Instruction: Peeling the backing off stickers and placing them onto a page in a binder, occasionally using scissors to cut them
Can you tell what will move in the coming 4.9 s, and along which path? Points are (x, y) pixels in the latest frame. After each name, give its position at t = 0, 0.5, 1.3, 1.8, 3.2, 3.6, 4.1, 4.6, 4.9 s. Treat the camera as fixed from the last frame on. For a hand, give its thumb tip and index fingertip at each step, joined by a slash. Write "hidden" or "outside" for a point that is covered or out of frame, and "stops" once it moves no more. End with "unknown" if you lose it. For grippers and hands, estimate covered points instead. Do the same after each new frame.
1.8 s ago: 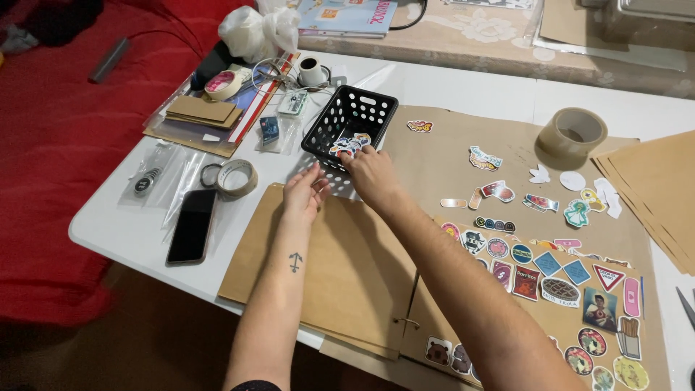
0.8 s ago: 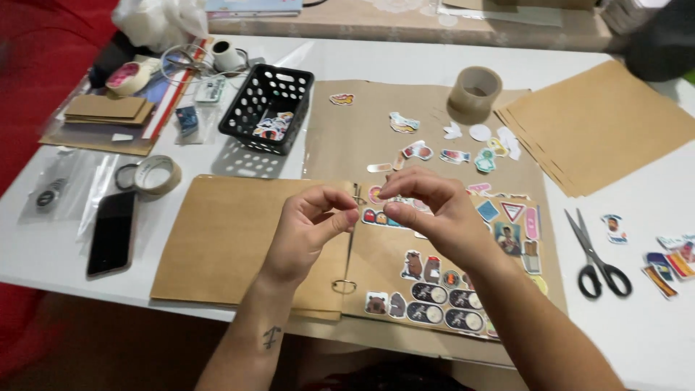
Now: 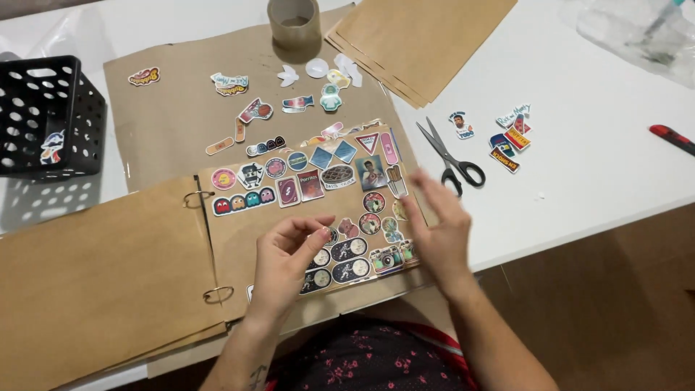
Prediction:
black-handled scissors: (451, 161) (459, 161) (400, 318) (399, 320) (404, 313) (428, 307) (443, 202) stops
strip of clear tape: (339, 229) (340, 231) (352, 255) (343, 253) (347, 259) (280, 197) (290, 222) (281, 230) (276, 234)
left hand: (330, 232)/(327, 230) (330, 233)/(326, 240) (343, 257)/(336, 262) (329, 255)/(324, 258) (334, 263)/(329, 260) (338, 253)/(331, 230) (345, 275)/(287, 225) (326, 287)/(268, 246) (327, 287)/(266, 244)
right hand: (398, 198)/(405, 178) (461, 177)/(478, 146) (380, 349)/(390, 330) (382, 353)/(393, 334) (383, 342)/(391, 320) (403, 327)/(407, 292) (442, 213)/(442, 197) (331, 284)/(330, 273) (331, 278)/(325, 268)

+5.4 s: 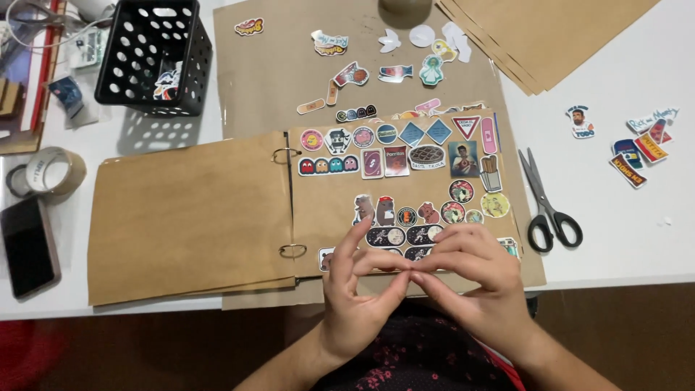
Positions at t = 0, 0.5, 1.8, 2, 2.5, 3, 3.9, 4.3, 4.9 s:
strip of clear tape: (366, 213) (364, 209) hidden hidden (351, 206) (349, 205) (346, 202) (370, 195) (356, 225)
left hand: (411, 272)/(368, 220) (412, 274)/(367, 215) outside (394, 300)/(366, 328) (398, 282)/(348, 222) (363, 370)/(361, 380) (401, 279)/(342, 217) (399, 294)/(375, 193) (395, 296)/(352, 234)
right hand: (411, 276)/(415, 268) (413, 274)/(415, 270) (410, 289)/(406, 290) (406, 291)/(405, 292) (406, 295)/(408, 289) (424, 280)/(420, 279) (407, 301)/(410, 293) (423, 302)/(404, 291) (406, 293)/(406, 277)

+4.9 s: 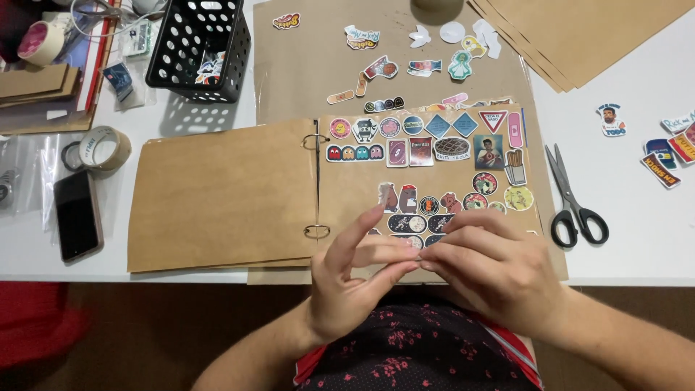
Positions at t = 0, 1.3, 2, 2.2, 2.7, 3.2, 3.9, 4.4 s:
orange bandage sticker: (340, 97) (349, 96) (345, 93) (415, 228) (440, 328) (433, 298) (475, 256) (531, 214)
strip of clear tape: (382, 200) hidden (310, 30) (328, 73) (402, 253) (391, 269) (425, 218) hidden
left hand: (415, 269)/(379, 206) (344, 111)/(332, 50) (349, 96)/(308, 38) (410, 243)/(369, 158) (440, 320)/(395, 248) (429, 305)/(390, 256) (454, 281)/(429, 213) (507, 264)/(489, 191)
right hand: (427, 266)/(427, 251) (573, 227)/(587, 218) (534, 236)/(548, 224) (488, 280)/(499, 257) (456, 327)/(459, 317) (461, 315)/(444, 303) (487, 282)/(488, 275) (543, 230)/(552, 227)

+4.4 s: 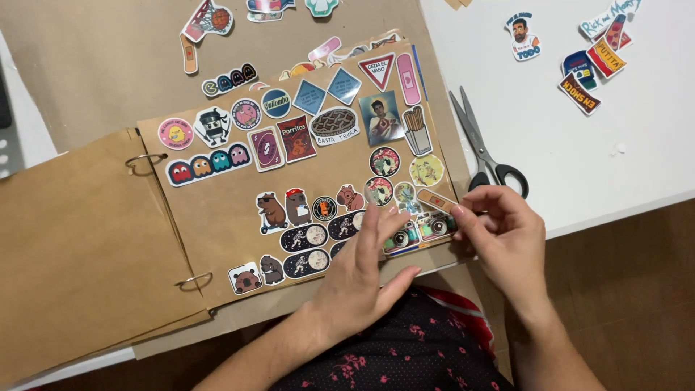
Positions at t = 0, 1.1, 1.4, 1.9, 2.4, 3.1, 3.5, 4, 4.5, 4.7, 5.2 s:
black-handled scissors: (485, 157) (485, 157) (485, 157) (485, 157) (485, 157) (485, 157) (486, 165) (395, 334) (380, 360) (389, 351) (427, 325)
orange bandage sticker: (438, 201) (195, 198) (188, 197) (179, 200) (185, 200) (176, 209) stops
strip of clear tape: hidden hidden hidden hidden hidden (244, 279) (270, 267) (294, 292) (299, 297) (299, 298) hidden
left hand: (419, 269)/(371, 209) (231, 243)/(107, 222) (231, 241)/(102, 221) (235, 242)/(131, 205) (235, 244)/(128, 202) (244, 287)/(241, 274) (264, 274)/(268, 261) (281, 297)/(283, 291) (289, 299)/(297, 300) (289, 301)/(297, 301) (295, 294)/(286, 282)
right hand: (455, 210)/(465, 203) (216, 194)/(217, 183) (210, 194)/(213, 182) (218, 194)/(213, 188) (217, 217)/(198, 202) (438, 187)/(449, 151) (488, 196)/(499, 158) (394, 389)/(384, 336) outside/(359, 342) (374, 389)/(361, 335) (404, 352)/(403, 307)

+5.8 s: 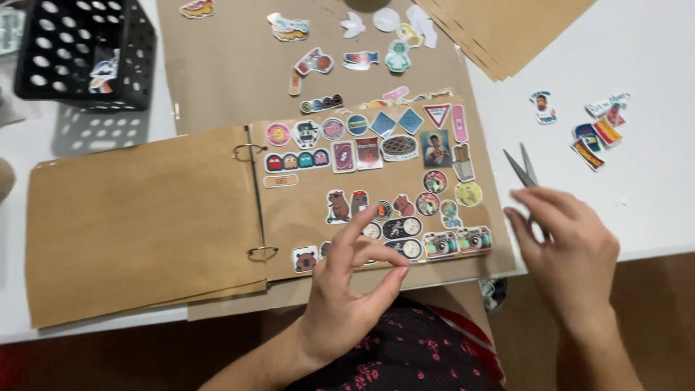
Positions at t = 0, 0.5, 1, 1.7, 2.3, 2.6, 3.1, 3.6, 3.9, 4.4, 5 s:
black-handled scissors: (532, 190) (524, 215) stops
pink bandage sticker: (395, 93) (395, 93) (395, 93) (395, 93) (395, 93) (395, 93) (395, 93) (392, 98) (395, 100) (384, 256) (400, 335)
left hand: (405, 269)/(371, 208) (377, 268)/(350, 241) (333, 337)/(329, 338) (356, 360)/outside (375, 293)/(327, 192) (371, 303)/(359, 206) (357, 282)/(293, 210) (283, 258)/(262, 226) (286, 259)/(253, 222) (367, 324)/(357, 334) (328, 388)/(369, 350)
right hand: (507, 209)/(512, 194) (393, 274)/(389, 263) (399, 278)/(399, 279) (387, 292)/(385, 298) (391, 303)/(384, 289) (400, 298)/(383, 299) (393, 243)/(381, 228) (406, 92)/(386, 70) (402, 93)/(382, 61) (408, 255)/(411, 253) (429, 336)/(417, 322)

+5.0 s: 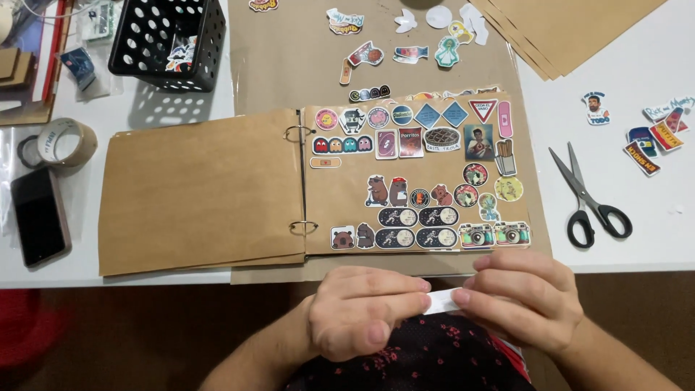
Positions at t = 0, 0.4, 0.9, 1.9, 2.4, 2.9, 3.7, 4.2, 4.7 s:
pink bandage sticker: (442, 301) (443, 299) (459, 297) (520, 203) (523, 197) (515, 206) hidden hidden hidden
strip of clear tape: hidden hidden hidden hidden hidden hidden (436, 264) (417, 266) (420, 259)
left hand: (378, 328)/(413, 308) (383, 333)/(412, 311) (437, 303)/(397, 306) (511, 268)/(512, 199) (519, 275)/(519, 204) (514, 258)/(488, 176) (429, 267)/(432, 261) (416, 265)/(416, 260) (418, 262)/(421, 250)
right hand: (470, 306)/(459, 292) (472, 298)/(455, 285) (478, 299)/(464, 294) (526, 216)/(540, 208) (528, 216)/(529, 215) (534, 234)/(512, 214) (450, 260)/(442, 232) (425, 272)/(422, 263) (432, 254)/(438, 252)

